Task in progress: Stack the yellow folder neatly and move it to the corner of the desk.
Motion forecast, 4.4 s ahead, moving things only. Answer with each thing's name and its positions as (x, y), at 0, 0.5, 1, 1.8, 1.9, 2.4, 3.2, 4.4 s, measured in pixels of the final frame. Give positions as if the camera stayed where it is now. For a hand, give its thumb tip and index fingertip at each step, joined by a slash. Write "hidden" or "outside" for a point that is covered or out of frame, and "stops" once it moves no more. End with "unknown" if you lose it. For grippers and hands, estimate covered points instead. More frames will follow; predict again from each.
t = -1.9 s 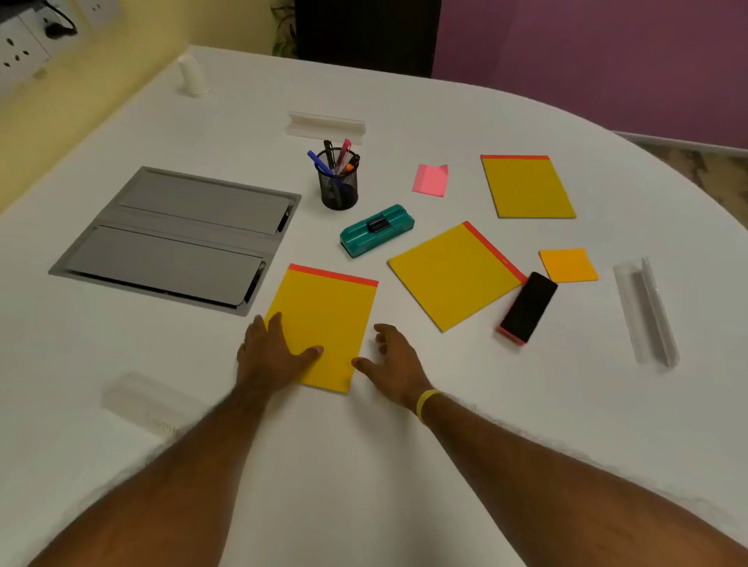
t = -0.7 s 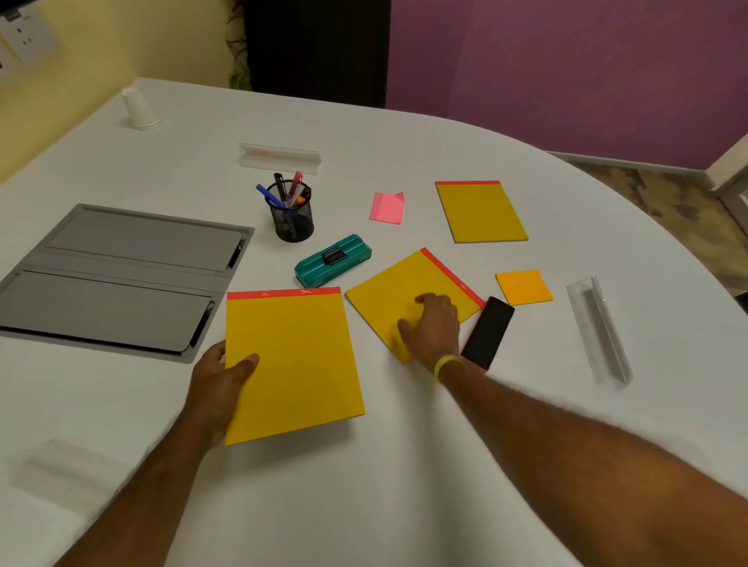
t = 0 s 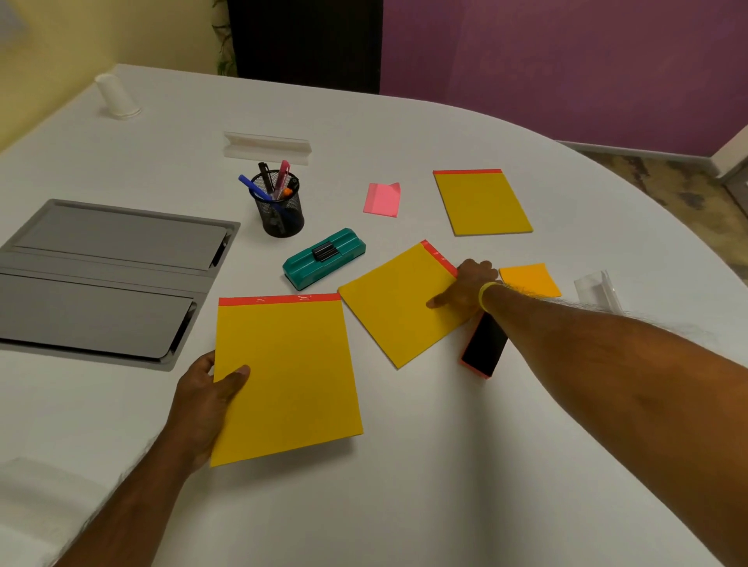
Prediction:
yellow folder with red strip: (286, 375) (258, 374) (285, 371) (407, 381) (402, 358) (407, 291) (404, 294) (465, 532)
yellow folder with red strip: (408, 302) (398, 274) (421, 297) (424, 360) (416, 336) (421, 275) (417, 278) (495, 541)
yellow folder with red strip: (482, 201) (482, 201) (482, 201) (482, 201) (482, 201) (482, 201) (499, 192) (475, 523)
left hand: (242, 367)/(238, 347) (212, 367)/(208, 345) (232, 350)/(241, 334) (367, 352)/(358, 335) (361, 333)/(355, 319) (380, 269)/(373, 261) (374, 273)/(366, 265) (410, 547)/(389, 494)
right hand: (426, 304)/(463, 273) (424, 237)/(429, 222) (430, 208)/(416, 199) (502, 261)/(509, 261) (515, 254)/(526, 257) (505, 222)/(539, 220) (523, 210)/(522, 208) (525, 502)/(524, 452)

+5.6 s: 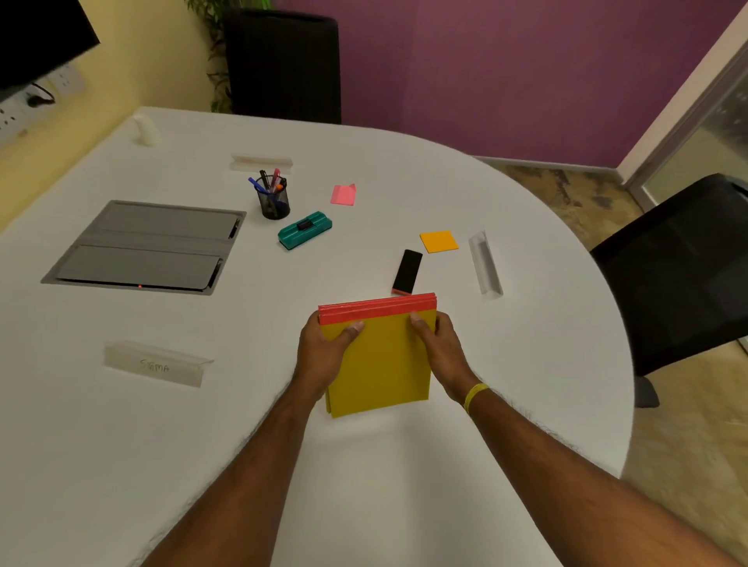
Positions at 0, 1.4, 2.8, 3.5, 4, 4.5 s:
yellow folder with red strip: (379, 357) outside outside (17, 306) (37, 277) (34, 265)
left hand: (356, 319)/(340, 308) outside outside outside outside outside
right hand: (416, 318)/(416, 320) outside outside outside outside/(1, 289) outside/(26, 300)

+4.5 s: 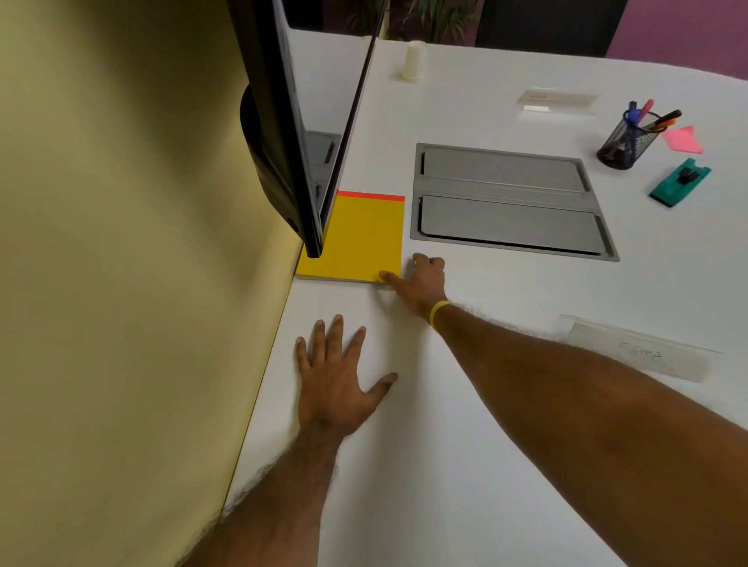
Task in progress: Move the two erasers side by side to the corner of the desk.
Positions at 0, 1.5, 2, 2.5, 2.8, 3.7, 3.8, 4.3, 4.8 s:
orange eraser with black felt: outside outside outside outside outside outside outside outside (708, 250)
right hand: (383, 274)/(415, 261) outside outside outside outside outside outside outside (741, 200)/(730, 168)

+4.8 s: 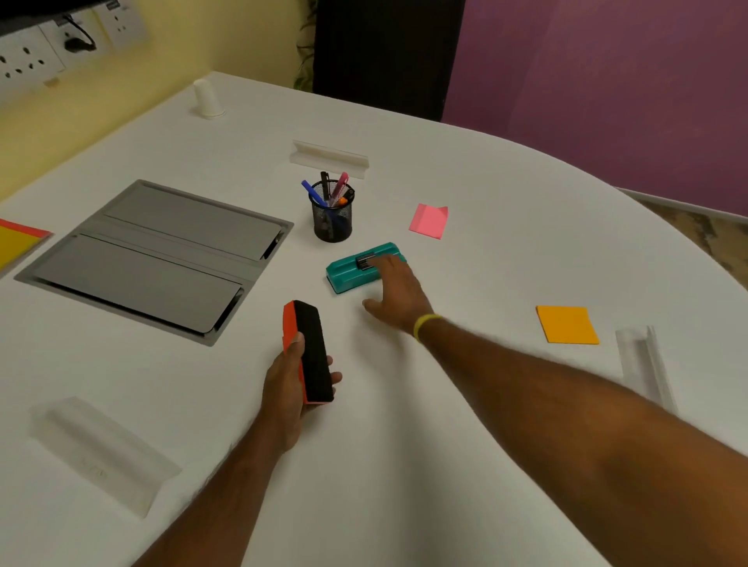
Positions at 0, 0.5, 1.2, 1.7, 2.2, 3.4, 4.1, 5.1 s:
orange eraser with black felt: (307, 352) (270, 373) (258, 503) outside hidden outside outside outside
teal eraser with black felt: (365, 267) (361, 280) (378, 535) outside hidden outside outside outside
left hand: (302, 336)/(313, 338) (269, 365)/(276, 358) (236, 562)/(242, 508) outside unknown
right hand: (365, 301)/(373, 261) (359, 294)/(358, 266) (378, 532)/(359, 510) outside unknown

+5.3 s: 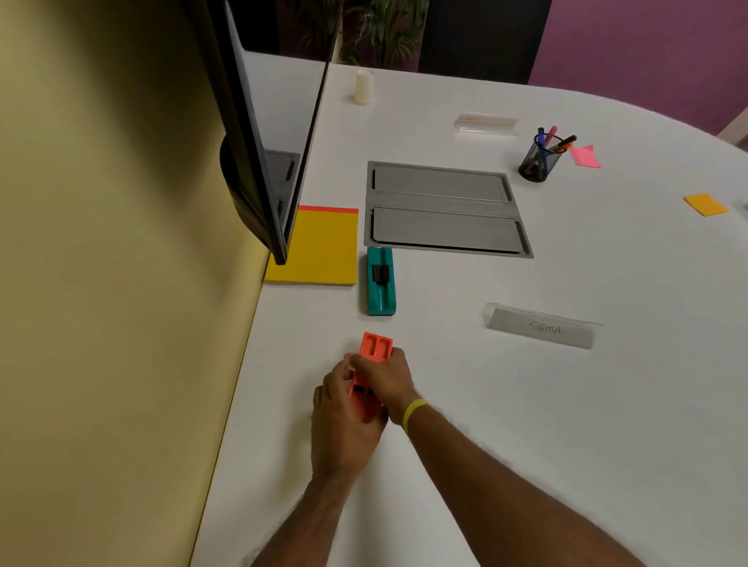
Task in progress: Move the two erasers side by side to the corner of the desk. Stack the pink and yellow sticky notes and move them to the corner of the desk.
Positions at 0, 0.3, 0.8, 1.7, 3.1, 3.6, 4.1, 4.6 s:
left hand: (391, 409)/(350, 364) (358, 411)/(323, 382) (366, 451)/(327, 392) outside outside outside outside/(687, 223) (725, 225)/(669, 208)
right hand: (351, 359)/(377, 350) (346, 362)/(383, 338) (393, 394)/(433, 360) outside outside outside (731, 234)/(731, 210) (701, 214)/(712, 196)

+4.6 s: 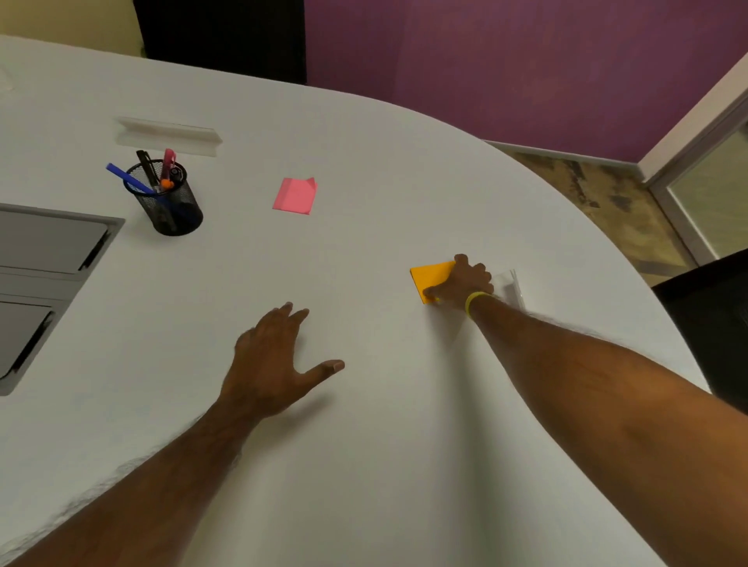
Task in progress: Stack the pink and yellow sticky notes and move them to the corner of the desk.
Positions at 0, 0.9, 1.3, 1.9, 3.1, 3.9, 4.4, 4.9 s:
yellow-orange sticky note pad: (435, 281) (217, 265) (213, 271) (199, 273) outside hidden hidden hidden
pink sticky note pad: (294, 195) (294, 195) (294, 195) (306, 177) outside hidden hidden hidden
left hand: (338, 354)/(302, 303) (210, 282)/(215, 275) (201, 284)/(205, 276) (186, 286)/(189, 277) outside unknown
right hand: (430, 296)/(459, 267) (300, 220)/(309, 231) unknown

